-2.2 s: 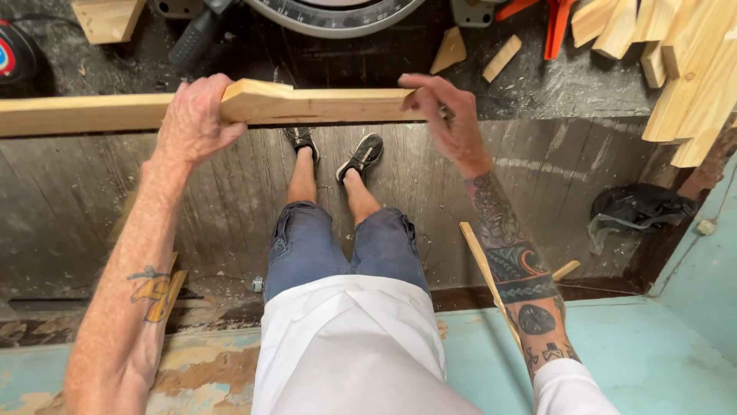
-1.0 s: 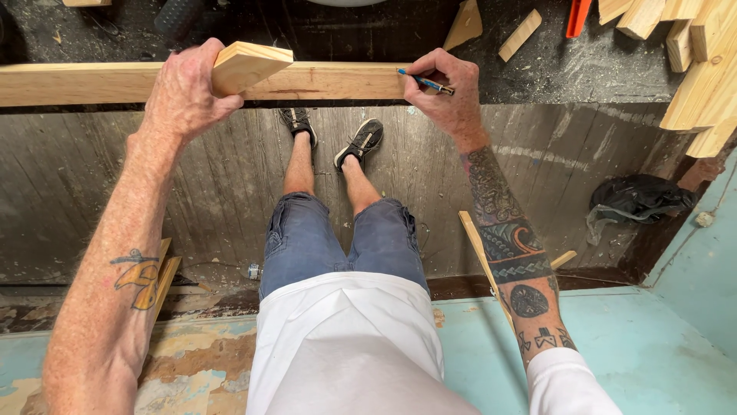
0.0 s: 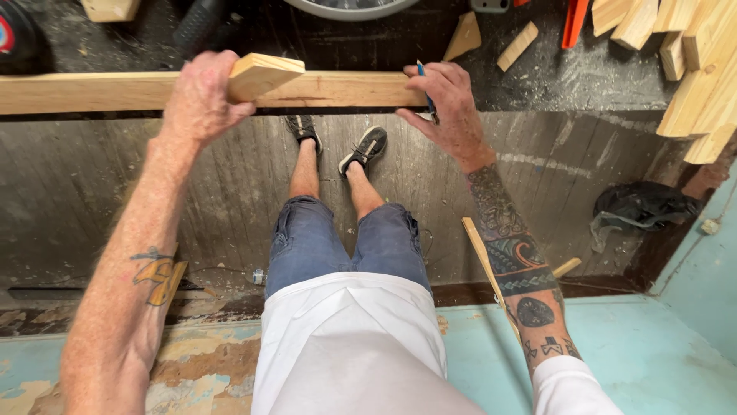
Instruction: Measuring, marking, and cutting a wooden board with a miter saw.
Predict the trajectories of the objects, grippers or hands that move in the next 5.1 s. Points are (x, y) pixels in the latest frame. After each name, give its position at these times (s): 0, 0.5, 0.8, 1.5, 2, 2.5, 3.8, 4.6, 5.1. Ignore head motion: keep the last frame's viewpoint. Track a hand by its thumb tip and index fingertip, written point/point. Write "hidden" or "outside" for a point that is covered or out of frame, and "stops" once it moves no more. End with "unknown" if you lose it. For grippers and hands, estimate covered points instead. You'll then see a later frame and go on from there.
long wooden board: (144, 92) (182, 89) stops
short angle-cut wooden piece: (260, 76) (317, 90) (329, 88) (341, 86) stops
blue mechanical pencil: (427, 92) (449, 92) (451, 104) (425, 108) (427, 105) (418, 105) (422, 102) stops
left hand: (249, 108)/(236, 76) (323, 109)/(335, 62) (347, 101)/(369, 61) (351, 108)/(370, 67) stops
right hand: (395, 109)/(409, 86) (434, 90)/(426, 84) (438, 84)/(435, 85) (416, 95)/(423, 92) (420, 93)/(427, 94) (413, 93)/(422, 94) (416, 92)/(426, 92) stops

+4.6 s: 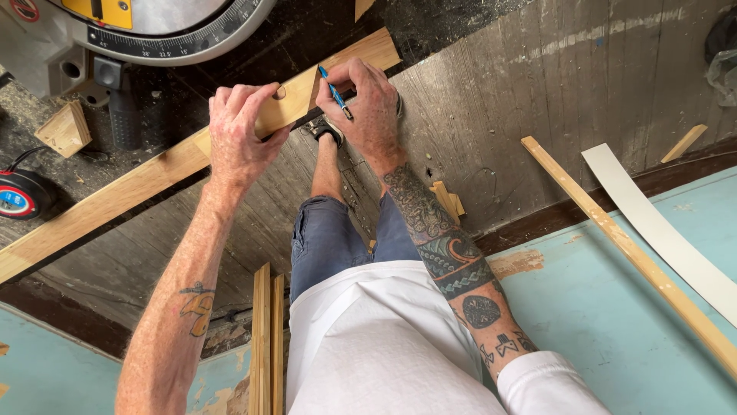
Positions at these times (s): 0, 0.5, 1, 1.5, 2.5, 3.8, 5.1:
long wooden board: (159, 173) (159, 173) (159, 173) (159, 173) (159, 173) (104, 211) outside
short angle-cut wooden piece: (263, 114) (262, 114) (261, 113) (261, 112) (225, 143) (47, 178) (47, 178)
blue mechanical pencil: (336, 95) (338, 94) (337, 92) (336, 91) (338, 156) hidden hidden
left hand: (284, 126)/(276, 87) (283, 127)/(275, 87) (283, 128)/(273, 84) (284, 127)/(274, 84) (263, 150)/(245, 110) (124, 219)/(81, 199) outside
right hand: (326, 85)/(332, 82) (326, 83)/(333, 82) (324, 84)/(333, 81) (322, 83)/(331, 80) (323, 159)/(320, 152) (309, 118)/(273, 91) outside

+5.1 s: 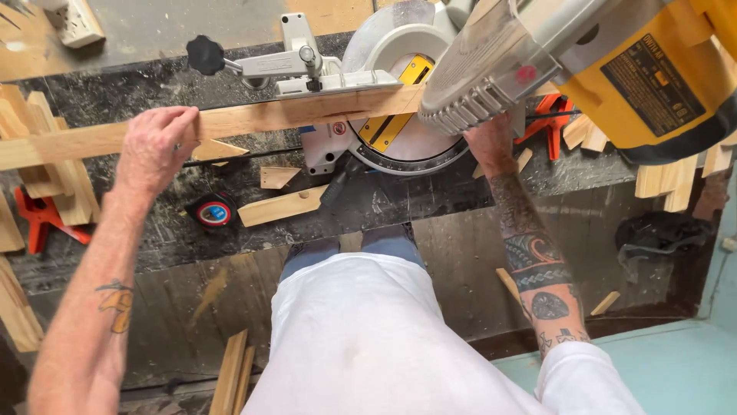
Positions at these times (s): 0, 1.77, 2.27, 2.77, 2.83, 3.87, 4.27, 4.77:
long wooden board: (253, 118) (205, 135) (197, 144) (187, 156) (190, 156) (180, 159) stops
DeWalt miter saw: (507, 69) hidden hidden (453, 95) (446, 96) (430, 90) stops
left hand: (194, 142)/(194, 110) (373, 102)/(411, 76) (382, 106)/(404, 81) (380, 113)/(398, 90) (379, 112)/(395, 90) (370, 101)/(390, 86) (374, 103)/(389, 88) (379, 97)/(409, 90)

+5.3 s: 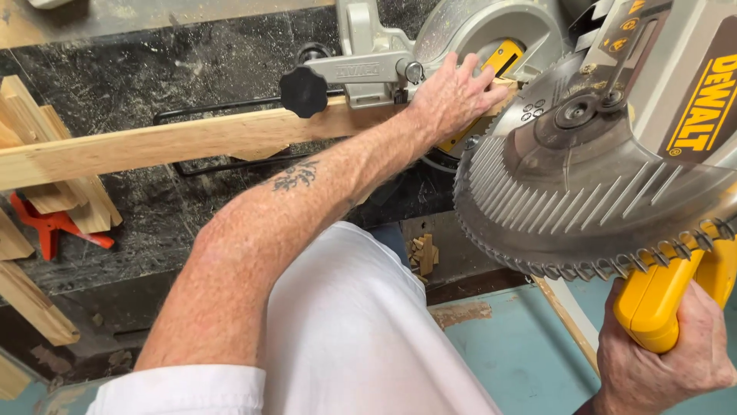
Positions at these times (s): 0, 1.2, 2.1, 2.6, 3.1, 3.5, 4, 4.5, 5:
DeWalt miter saw: (585, 130) (564, 127) stops
left hand: (458, 97)/(493, 87) (455, 94)/(479, 70) (450, 85)/(474, 74) (460, 103)/(483, 73) (474, 101)/(495, 68) (478, 99)/(487, 73) (471, 103)/(492, 70) (471, 107)/(490, 69) (469, 112)/(488, 74)
right hand: (641, 271)/(665, 285) (591, 266)/(619, 274) (597, 270)/(620, 274) (588, 267)/(609, 272) (601, 269)/(622, 270) (601, 267)/(627, 271) (596, 265)/(617, 269) (590, 268)/(611, 271) (596, 271)/(610, 273)

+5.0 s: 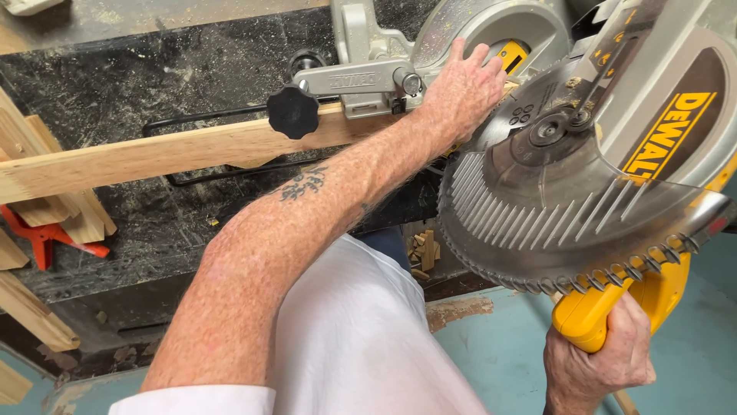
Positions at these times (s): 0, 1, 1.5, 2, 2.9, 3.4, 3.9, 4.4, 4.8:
long wooden board: (198, 148) (216, 144) (210, 147) (206, 157) (206, 157) (211, 150) stops
DeWalt miter saw: (560, 142) (583, 154) (588, 156) (584, 158) (584, 158) (579, 154) (594, 160) (583, 162) (573, 155)
left hand: (467, 119)/(486, 81) (451, 86)/(446, 73) (445, 92)/(449, 72) (437, 133)/(487, 110) (404, 148)/(437, 138) (469, 90)/(458, 71) (421, 96)/(449, 73) (451, 88)/(465, 75) (456, 108)/(484, 92)
right hand: (592, 290)/(607, 295) (596, 297)/(614, 295) (592, 309)/(618, 302) (589, 308)/(619, 300) (598, 305)/(617, 301) (596, 307)/(612, 302) (612, 319)/(625, 310) (594, 311)/(614, 304) (598, 301)/(611, 303)

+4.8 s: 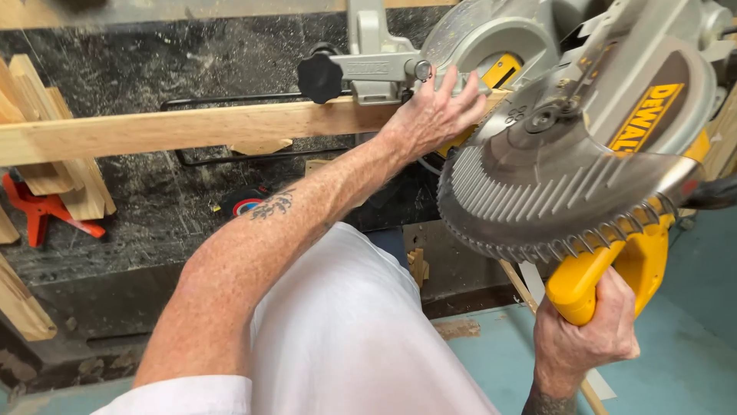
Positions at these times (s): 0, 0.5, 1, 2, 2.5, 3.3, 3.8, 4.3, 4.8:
left hand: (452, 103)/(479, 87) (456, 85)/(455, 70) (449, 90)/(455, 72) (457, 94)/(476, 76) (463, 109)/(481, 85) (461, 104)/(480, 84) (460, 107)/(477, 84) (457, 106)/(479, 82) (453, 106)/(476, 80)
right hand: (581, 270)/(593, 268) (573, 267)/(593, 265) (539, 279)/(590, 276) (543, 261)/(580, 287) (546, 265)/(577, 283) (546, 266)/(578, 280) (546, 266)/(577, 280) (552, 268)/(580, 280) (553, 269)/(578, 280)

